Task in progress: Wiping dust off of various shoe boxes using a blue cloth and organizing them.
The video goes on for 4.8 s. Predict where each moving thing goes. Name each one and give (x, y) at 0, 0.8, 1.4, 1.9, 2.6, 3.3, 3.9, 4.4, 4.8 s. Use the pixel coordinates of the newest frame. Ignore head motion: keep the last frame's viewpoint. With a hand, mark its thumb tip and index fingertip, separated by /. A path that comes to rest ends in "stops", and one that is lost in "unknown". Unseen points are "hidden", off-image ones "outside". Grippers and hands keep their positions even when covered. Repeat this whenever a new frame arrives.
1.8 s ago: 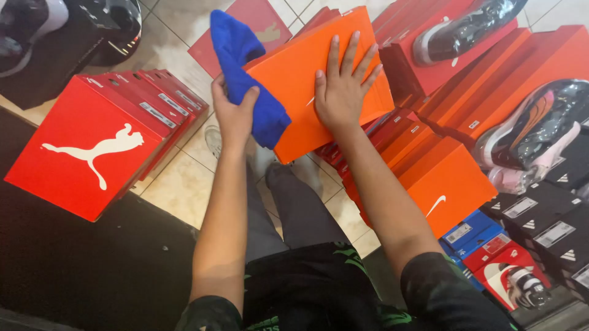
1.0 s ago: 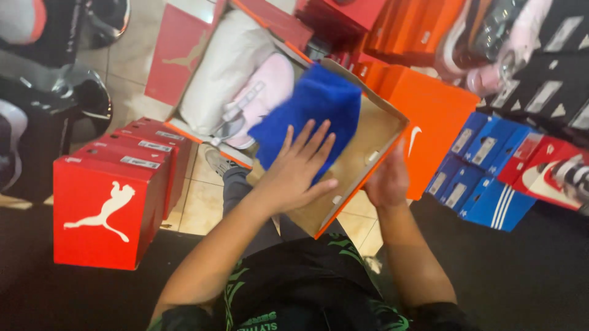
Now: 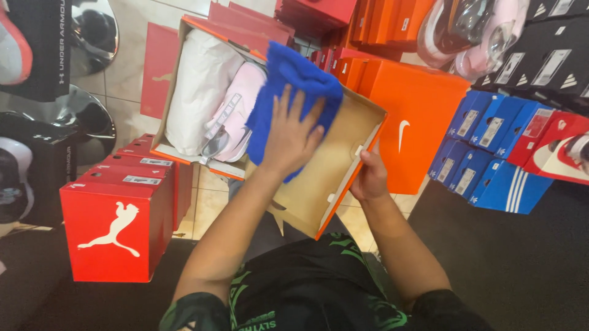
blue cloth: (293, 99) (318, 124) (304, 110) (302, 124) (319, 149) (327, 151) (311, 157) (308, 168) (329, 149)
orange Nike shoe box: (269, 120) (270, 125) (265, 123) (270, 120) (272, 128) (274, 127) (269, 137) (274, 139) (269, 133)
left hand: (322, 129)/(324, 100) (340, 153)/(349, 126) (336, 138)/(347, 117) (326, 161)/(334, 132) (344, 193)/(353, 163) (341, 190)/(361, 168) (318, 196)/(336, 172) (315, 215)/(331, 191) (351, 181)/(362, 154)
right hand: (362, 153)/(364, 120) (367, 144)/(360, 117) (366, 141)/(363, 111) (373, 141)/(366, 115) (374, 153)/(362, 130) (382, 155)/(369, 130) (376, 152)/(368, 124) (380, 156)/(367, 148) (376, 148)/(373, 117)

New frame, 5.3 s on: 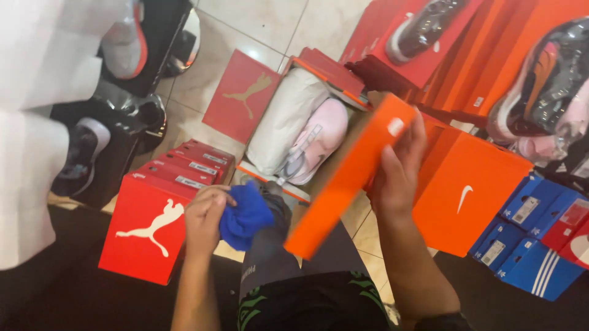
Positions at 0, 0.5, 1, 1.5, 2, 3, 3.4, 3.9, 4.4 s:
blue cloth: (245, 215) (274, 208) (270, 208) (335, 265) (420, 290) (302, 198) (265, 141) (252, 98) (267, 108)
orange Nike shoe box: (322, 147) (291, 122) (294, 127) (374, 153) (497, 224) (488, 207) stops
left hand: (224, 197)/(227, 219) (259, 170)/(255, 159) (253, 177)/(234, 158) (313, 227)/(274, 203) (433, 277)/(423, 228) (242, 190)/(277, 162) (239, 155)/(241, 136) (251, 130)/(255, 112) (247, 131)/(245, 107)
right hand: (387, 147)/(416, 110) (328, 100)/(338, 75) (322, 138)/(347, 117) (419, 173)/(471, 143) (539, 223)/(548, 205) (362, 184)/(321, 165) (268, 156)/(276, 130) (291, 104)/(303, 48) (278, 126)/(273, 99)

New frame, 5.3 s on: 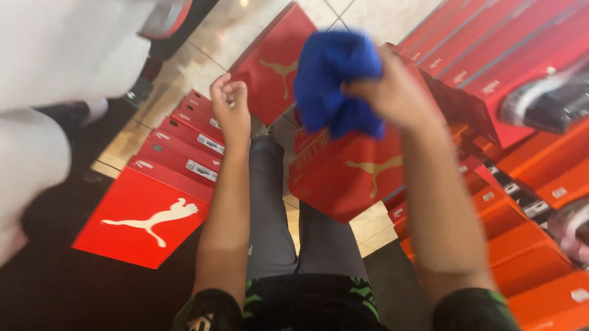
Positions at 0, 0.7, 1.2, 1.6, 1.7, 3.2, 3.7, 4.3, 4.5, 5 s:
blue cloth: (339, 83) hidden hidden hidden (247, 12) (446, 140) (422, 130) (423, 88) (379, 121) (370, 131)
red Puma shoe box with gold logo: (272, 66) (290, 71) (287, 68) (220, 52) (180, 57) (370, 126) (355, 128) (349, 128) (357, 126) (363, 126)
left hand: (240, 86)/(229, 76) (259, 84)/(253, 84) (254, 81)/(251, 78) (188, 83)/(179, 74) (160, 100)/(148, 87) (321, 124)/(322, 99) (301, 132)/(304, 107) (288, 129)/(305, 93) (289, 128)/(303, 94) (292, 133)/(308, 98)

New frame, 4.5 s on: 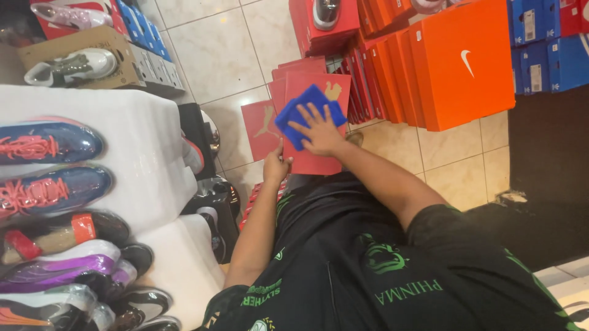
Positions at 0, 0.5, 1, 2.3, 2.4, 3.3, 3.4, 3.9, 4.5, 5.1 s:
blue cloth: (310, 115) (313, 122) (317, 124) (327, 106) (315, 103) (337, 123) (327, 112) (345, 111) (352, 87) (353, 60)
red Puma shoe box with gold logo: (316, 124) (314, 122) (315, 124) (318, 125) (318, 124) (316, 119) (313, 121) (317, 119) (318, 110) (317, 106)
left hand: (292, 158)/(282, 141) (292, 158)/(283, 140) (292, 160)/(282, 143) (285, 156)/(282, 141) (283, 154)/(282, 140) (280, 147)/(281, 139) (277, 146)/(277, 141) (300, 120)/(286, 113) (303, 114)/(287, 111) (302, 111)/(287, 109)
right hand: (303, 139)/(289, 119) (306, 146)/(292, 125) (309, 151)/(297, 130) (314, 134)/(305, 110) (301, 134)/(292, 111) (322, 148)/(315, 125) (311, 142)/(304, 117) (343, 120)/(357, 101) (356, 82)/(353, 78) (354, 57)/(353, 48)

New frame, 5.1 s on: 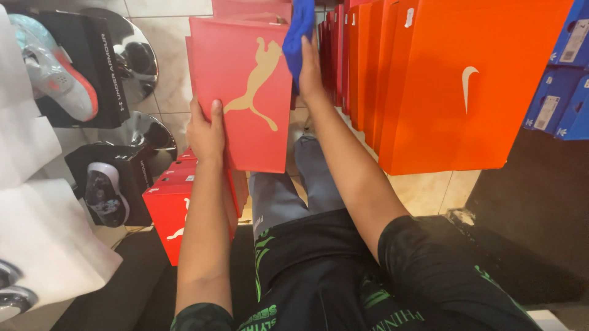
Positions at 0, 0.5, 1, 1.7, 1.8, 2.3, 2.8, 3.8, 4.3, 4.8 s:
blue cloth: (298, 39) (307, 121) (308, 93) (298, 98) (288, 61) (235, 0) (205, 82) (208, 126) (202, 85) (247, 157)
red Puma shoe box with gold logo: (245, 94) (255, 93) (250, 80) (257, 78) (255, 79) (261, 88) (226, 71) (250, 76) (241, 79) (249, 80)
left hand: (217, 101)/(200, 92) (193, 101)/(194, 88) (190, 88)/(192, 76) (222, 78)/(203, 58) (221, 78)/(202, 57) (219, 81)/(198, 56) (256, 127)/(241, 97) (217, 129)/(210, 106) (205, 80)/(202, 56) (250, 162)/(243, 157)
right hand: (296, 36)/(304, 18) (318, 124)/(321, 114) (310, 101)/(315, 80) (272, 116)/(283, 81) (269, 83)/(275, 44) (196, 12)/outside (243, 73)/(230, 50) (250, 70)/(253, 39) (242, 69)/(243, 38) (250, 61)/(250, 28)

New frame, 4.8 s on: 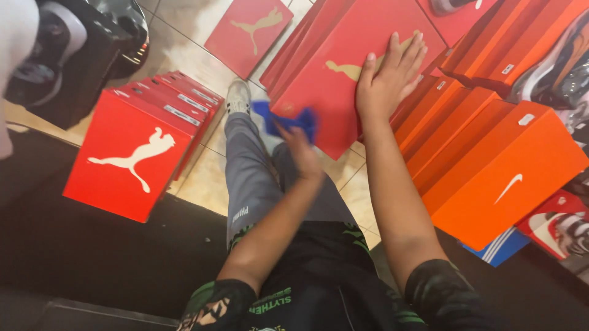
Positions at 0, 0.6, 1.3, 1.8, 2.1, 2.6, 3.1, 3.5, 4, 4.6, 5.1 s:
blue cloth: (285, 121) (276, 86) (393, 150) (404, 133) (439, 92) (443, 106) (418, 140) (392, 160) (389, 148) (376, 175) (442, 107)
red Puma shoe box with gold logo: (354, 64) (358, 70) (393, 104) (384, 99) (389, 101) (376, 101) (380, 108) (386, 110) (382, 115) stops
left hand: (292, 130)/(274, 117) (274, 83)/(280, 76) (354, 179)/(384, 143) (387, 169)/(411, 150) (434, 122)/(460, 97) (434, 142)/(460, 119) (413, 171)/(437, 154) (386, 189)/(411, 181) (376, 188)/(404, 167) (361, 208)/(394, 190) (426, 151)/(461, 118)
right hand: (374, 52)/(397, 31) (377, 53)/(402, 32) (413, 135)/(432, 120) (401, 170)/(414, 150) (396, 182)/(406, 153) (339, 206)/(362, 178) (354, 212)/(383, 178) (374, 212)/(394, 177) (372, 211)/(391, 177) (376, 208)/(391, 173) (363, 214)/(375, 184)

